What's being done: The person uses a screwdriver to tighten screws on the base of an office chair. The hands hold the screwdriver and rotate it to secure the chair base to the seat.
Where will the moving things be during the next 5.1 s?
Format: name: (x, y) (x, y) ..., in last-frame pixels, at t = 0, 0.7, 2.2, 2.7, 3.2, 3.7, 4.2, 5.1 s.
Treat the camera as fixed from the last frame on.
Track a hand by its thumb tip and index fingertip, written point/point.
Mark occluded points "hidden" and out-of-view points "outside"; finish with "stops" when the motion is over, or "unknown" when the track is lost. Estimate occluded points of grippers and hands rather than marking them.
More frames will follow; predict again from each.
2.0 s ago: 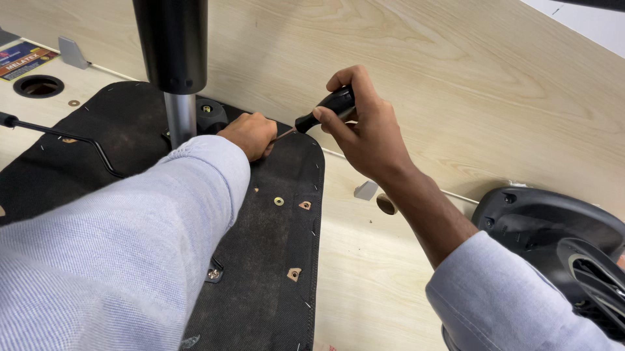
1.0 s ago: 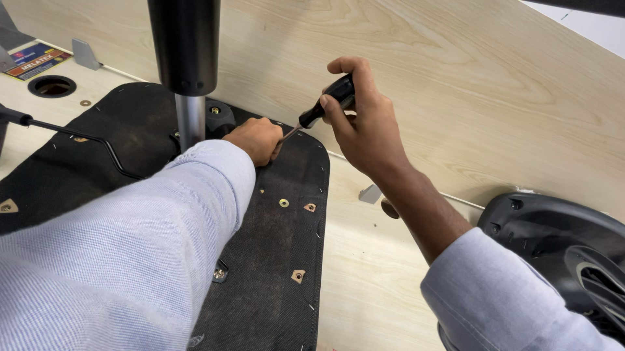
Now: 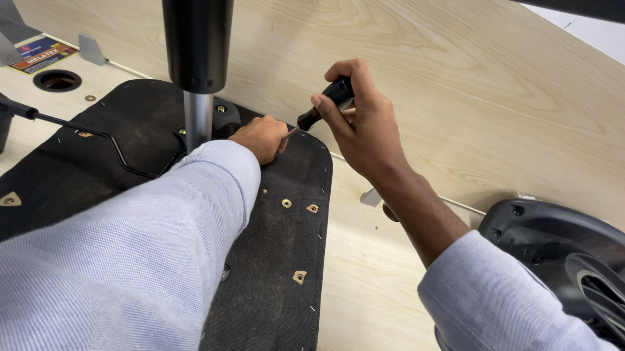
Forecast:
black-handled screwdriver: (314, 114) (318, 110) (322, 118) (314, 121) (316, 123) (310, 127) (310, 118) (311, 114)
left hand: (275, 146)/(278, 153) (265, 148)/(269, 140) (266, 149)/(266, 148) (262, 155)/(266, 147) (265, 164)/(265, 149) (263, 159)/(267, 150) (267, 162)/(269, 152) (268, 162)/(269, 152)
right hand: (320, 99)/(333, 81) (328, 94)/(339, 68) (329, 115)/(334, 98) (320, 120)/(323, 101) (324, 122)/(327, 98) (320, 127)/(320, 98) (312, 109)/(321, 80) (322, 96)/(330, 75)

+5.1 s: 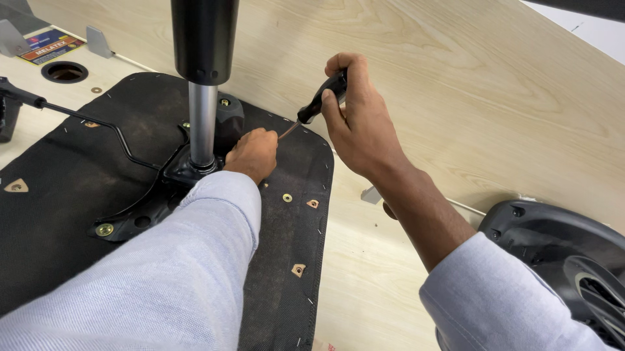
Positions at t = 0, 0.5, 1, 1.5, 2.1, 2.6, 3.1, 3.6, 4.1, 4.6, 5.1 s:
right hand: (324, 89)/(332, 69) (318, 97)/(320, 70) (304, 89)/(316, 65) (324, 97)/(326, 61) (309, 90)/(321, 60) (325, 91)/(324, 45) (309, 97)/(312, 63) (334, 99)/(339, 54) (314, 89)/(331, 62) (312, 93)/(323, 70) (317, 76)/(320, 51)

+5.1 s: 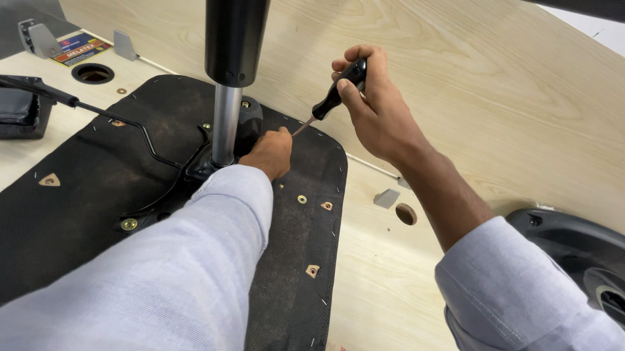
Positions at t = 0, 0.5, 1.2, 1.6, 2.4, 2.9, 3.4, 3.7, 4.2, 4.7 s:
black-handled screwdriver: (327, 102) (312, 103) (314, 94) (319, 96) (309, 94) (306, 88) (301, 91) (301, 87) (316, 76) (300, 63)
left hand: (281, 160)/(279, 142) (279, 156)/(274, 131) (278, 158)/(269, 120) (278, 159)/(281, 145) (280, 141)/(278, 145) (279, 139)/(279, 143) (280, 141)/(279, 142) (282, 150)/(281, 137) (347, 75)/(333, 78) (329, 58)/(321, 77)
right hand: (341, 80)/(344, 56) (306, 75)/(334, 59) (312, 71)/(329, 52) (320, 79)/(339, 56) (307, 73)/(323, 49) (296, 65)/(302, 34) (291, 71)/(307, 44) (290, 58)/(317, 36) (323, 54)/(334, 39) (298, 42)/(319, 28)

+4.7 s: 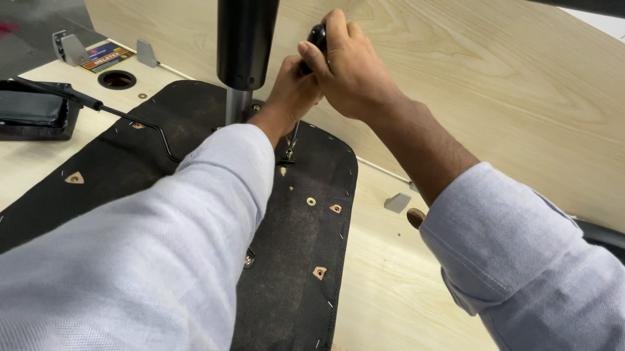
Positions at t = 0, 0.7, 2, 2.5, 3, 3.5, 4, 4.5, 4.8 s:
black-handled screwdriver: (307, 66) (318, 49) (314, 55) (327, 58) (326, 54) (317, 55) (308, 51) (306, 78) (298, 83)
left hand: (335, 62)/(328, 80) (333, 44)/(328, 75) (329, 45)/(323, 72) (325, 49)/(329, 52) (345, 43)/(335, 69) (341, 51)/(332, 74) (330, 64)/(325, 59) (298, 154)/(290, 139) (296, 157)/(287, 139)
right hand: (304, 46)/(326, 33) (308, 55)/(330, 41) (304, 62)/(328, 58) (322, 67)/(344, 47) (323, 55)/(330, 7) (311, 57)/(319, 16) (299, 53)/(311, 8) (311, 61)/(313, 8) (294, 66)/(299, 22)

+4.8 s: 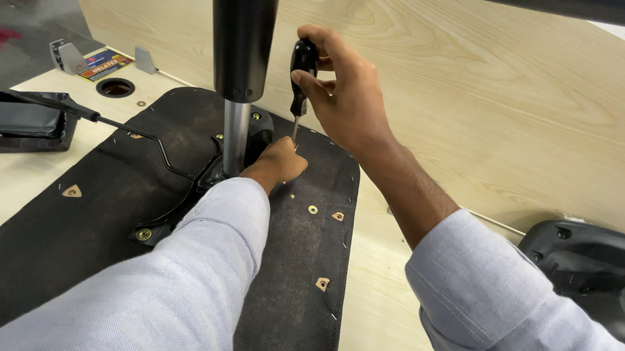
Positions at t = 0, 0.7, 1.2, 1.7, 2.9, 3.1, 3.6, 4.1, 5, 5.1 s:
black-handled screwdriver: (300, 94) (289, 90) (299, 94) (308, 95) (315, 96) (332, 99) (337, 100) (332, 95) (343, 94) (340, 94)
left hand: (298, 165)/(289, 146) (305, 167)/(289, 145) (306, 167)/(290, 146) (306, 168)/(292, 153) (309, 167)/(296, 154) (310, 168)/(300, 161) (309, 169)/(300, 156) (309, 168)/(300, 155) (366, 124)/(345, 78) (368, 125)/(349, 81)
right hand: (295, 76)/(300, 32) (276, 73)/(275, 26) (278, 66)/(298, 30) (313, 71)/(307, 22) (303, 64)/(327, 47) (335, 74)/(335, 44) (336, 73)/(368, 62) (338, 75)/(349, 49) (336, 87)/(350, 51) (336, 89)/(349, 51)

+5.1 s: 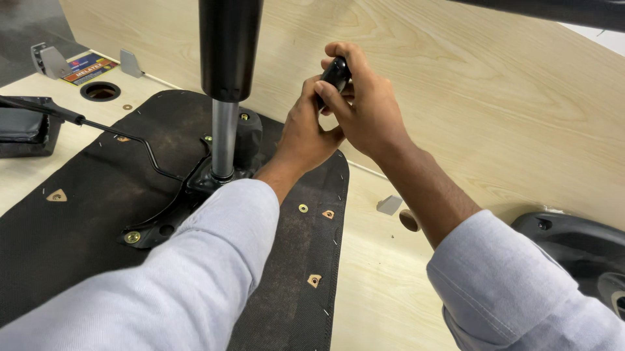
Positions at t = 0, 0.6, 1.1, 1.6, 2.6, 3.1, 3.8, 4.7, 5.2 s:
black-handled screwdriver: (324, 93) (331, 88) (334, 88) (333, 105) (334, 121) (314, 127) (314, 103) (303, 96) (319, 90)
left hand: (353, 123)/(333, 80) (350, 101)/(339, 110) (349, 83)/(336, 93) (352, 128)/(337, 92) (279, 168)/(276, 152) (281, 154)/(280, 155) (283, 149)/(279, 153) (282, 157)/(278, 152) (349, 99)/(325, 93)
right hand: (320, 88)/(332, 51) (329, 78)/(347, 57) (328, 89)/(345, 70) (328, 106)/(351, 90) (351, 109)/(358, 92) (322, 138)/(313, 110) (311, 84)/(322, 57) (295, 69)/(318, 45) (313, 67)/(338, 57)

